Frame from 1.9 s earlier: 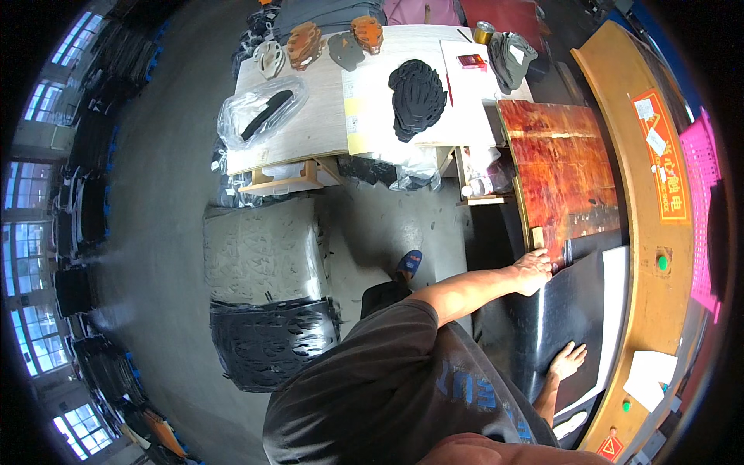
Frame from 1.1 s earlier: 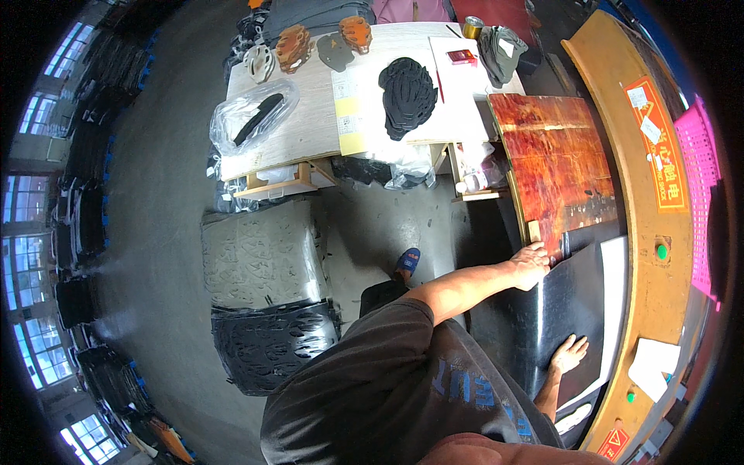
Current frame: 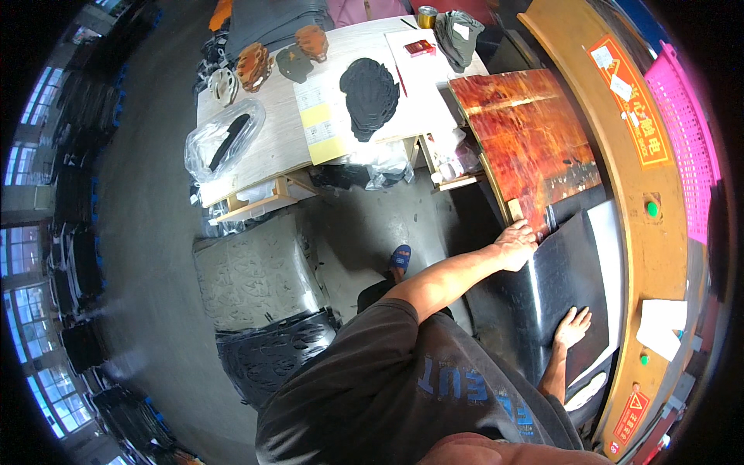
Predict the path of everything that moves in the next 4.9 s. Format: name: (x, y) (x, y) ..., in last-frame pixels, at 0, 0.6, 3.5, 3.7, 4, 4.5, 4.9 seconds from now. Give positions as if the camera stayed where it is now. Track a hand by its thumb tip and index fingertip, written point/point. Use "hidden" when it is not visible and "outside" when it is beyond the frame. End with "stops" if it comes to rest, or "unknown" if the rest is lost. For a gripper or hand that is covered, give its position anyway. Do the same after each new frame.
large black rubber sheet: (551, 295) (550, 294) (656, 299) (687, 364) (559, 337) (512, 305) (497, 290)
right hand: (573, 308)/(587, 308) (573, 308)/(588, 308) outside/(630, 464) unknown

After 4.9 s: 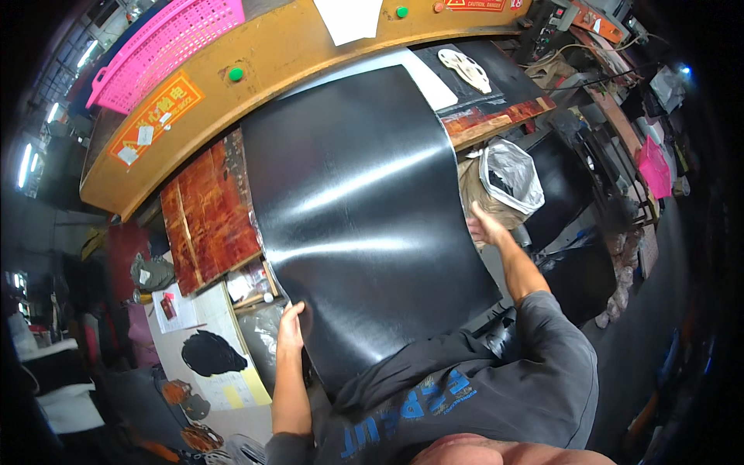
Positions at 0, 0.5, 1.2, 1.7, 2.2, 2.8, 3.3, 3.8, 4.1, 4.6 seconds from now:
large black rubber sheet: (366, 221) (366, 195) (351, 118) (342, 113) (348, 117) (358, 114) stops
white sole-shaped cutting die: (465, 70) (465, 70) (465, 70) (465, 70) (465, 70) (475, 80) (477, 89) (477, 86) (476, 90) (472, 83)
left hand: (301, 304)/(300, 296) (296, 269)/(294, 257) (268, 168)/(261, 176) (264, 146)/(259, 152) (285, 145)/(275, 149) (290, 170)/(275, 161) (281, 181)/(267, 173) (274, 159)/(250, 162) (281, 155)/(253, 155) (278, 160)/(255, 158)
right hand: (468, 205)/(460, 212) (471, 167)/(470, 170) (433, 89)/(440, 90) (429, 81)/(437, 83) (444, 83)/(447, 86) (472, 94)/(477, 74) (484, 83)/(487, 81) (486, 83)/(487, 83) (482, 86)/(487, 87) (472, 100)/(481, 81)

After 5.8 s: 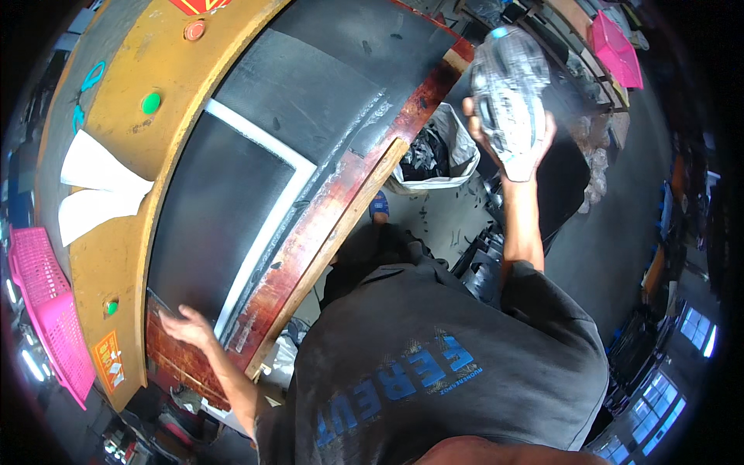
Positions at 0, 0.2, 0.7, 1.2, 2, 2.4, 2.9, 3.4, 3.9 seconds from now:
white sole-shaped cutting die: (510, 102) (503, 119) (499, 99) (494, 112) (426, 172) (346, 176) (245, 323) (263, 330) (258, 308)
left hand: (182, 299)/(161, 307) (264, 273)/(243, 263) (306, 255)/(290, 239) (306, 252)/(289, 238) (310, 250)/(294, 235) (284, 259)/(269, 247) (235, 316)/(216, 303) (253, 305)/(249, 300) (232, 281)/(234, 276)
right hand: (548, 114)/(490, 81) (541, 138)/(473, 107) (546, 131)/(475, 92) (533, 133)/(474, 109) (466, 167)/(420, 159) (400, 215)/(381, 180) (305, 322)/(278, 321) (309, 330)/(291, 329) (311, 310)/(289, 308)

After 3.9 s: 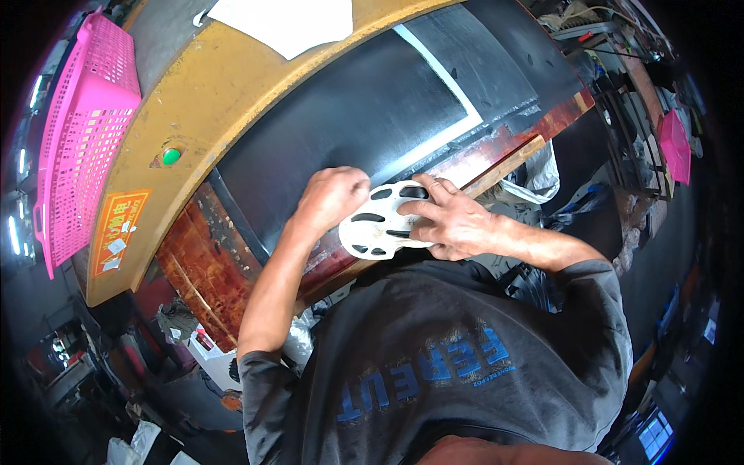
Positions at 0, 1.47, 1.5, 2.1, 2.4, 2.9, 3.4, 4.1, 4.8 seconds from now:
large black rubber sheet: (337, 122) (338, 126) (339, 125) (347, 117) (342, 126) (307, 149) (293, 166) stops
white sole-shaped cutting die: (393, 219) (452, 196) (454, 197) (453, 200) (443, 192) (376, 186) (291, 244) (279, 247) (274, 265)
left hand: (360, 184)/(361, 182) (364, 167)/(368, 151) (364, 168)/(369, 148) (381, 171)/(383, 152) (385, 175)/(387, 157) (314, 215)/(293, 196) (299, 262)/(292, 245) (266, 287)/(261, 282) (239, 266)/(252, 256)
right hand: (436, 245)/(416, 234) (486, 178)/(433, 172) (487, 178)/(435, 172) (481, 183)/(437, 176) (475, 173)/(427, 169) (415, 160)/(354, 167) (315, 221)/(274, 226) (300, 230)/(262, 232) (286, 248)/(252, 260)

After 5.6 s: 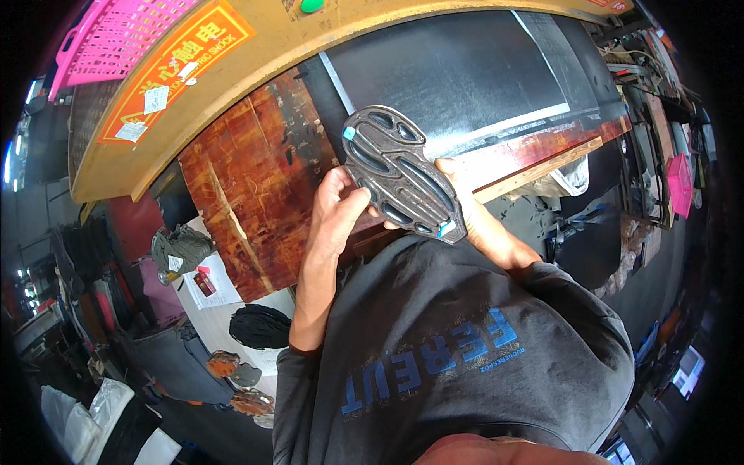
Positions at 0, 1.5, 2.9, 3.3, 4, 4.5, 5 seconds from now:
white sole-shaped cutting die: (401, 173) (413, 174) (385, 91) (385, 94) (380, 87) (388, 103) (388, 103)
left hand: (365, 188)/(367, 176) (374, 179)/(378, 177) (359, 214)/(361, 210) (361, 214)/(361, 209) (366, 216)/(365, 210) (373, 224)/(371, 217) (363, 213)/(361, 206)
right hand: (444, 153)/(381, 167) (440, 152)/(388, 161) (378, 113)/(382, 78) (374, 115)/(386, 80) (372, 113)/(385, 77) (330, 17)/(341, 30) (470, 75)/(465, 86)

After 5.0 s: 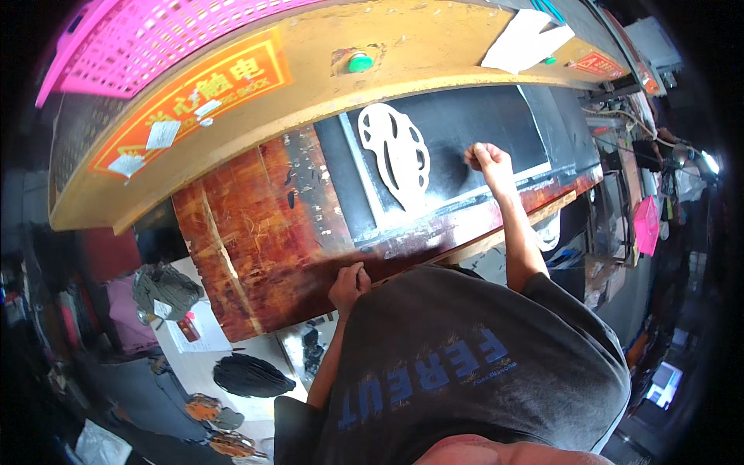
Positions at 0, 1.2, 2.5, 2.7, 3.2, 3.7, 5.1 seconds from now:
white sole-shaped cutting die: (395, 155) (395, 155) (395, 155) (395, 155) (394, 172) (463, 157) hidden
red-brown wooden sliding press table: (258, 232) (243, 185) (269, 238) (268, 238) (268, 238) (268, 238) (264, 167)
left hand: (361, 269)/(360, 263) (326, 148)/(319, 156) (385, 281)/(383, 285) (388, 284)/(385, 287) (395, 255)/(390, 236) (391, 256)/(390, 234) (379, 133)/(371, 140)
right hand: (475, 144)/(468, 153) (399, 130)/(406, 133) (449, 194)/(448, 192) (450, 198)/(449, 195) (383, 209)/(388, 169) (467, 168)/(459, 147) (481, 99)/(480, 92)

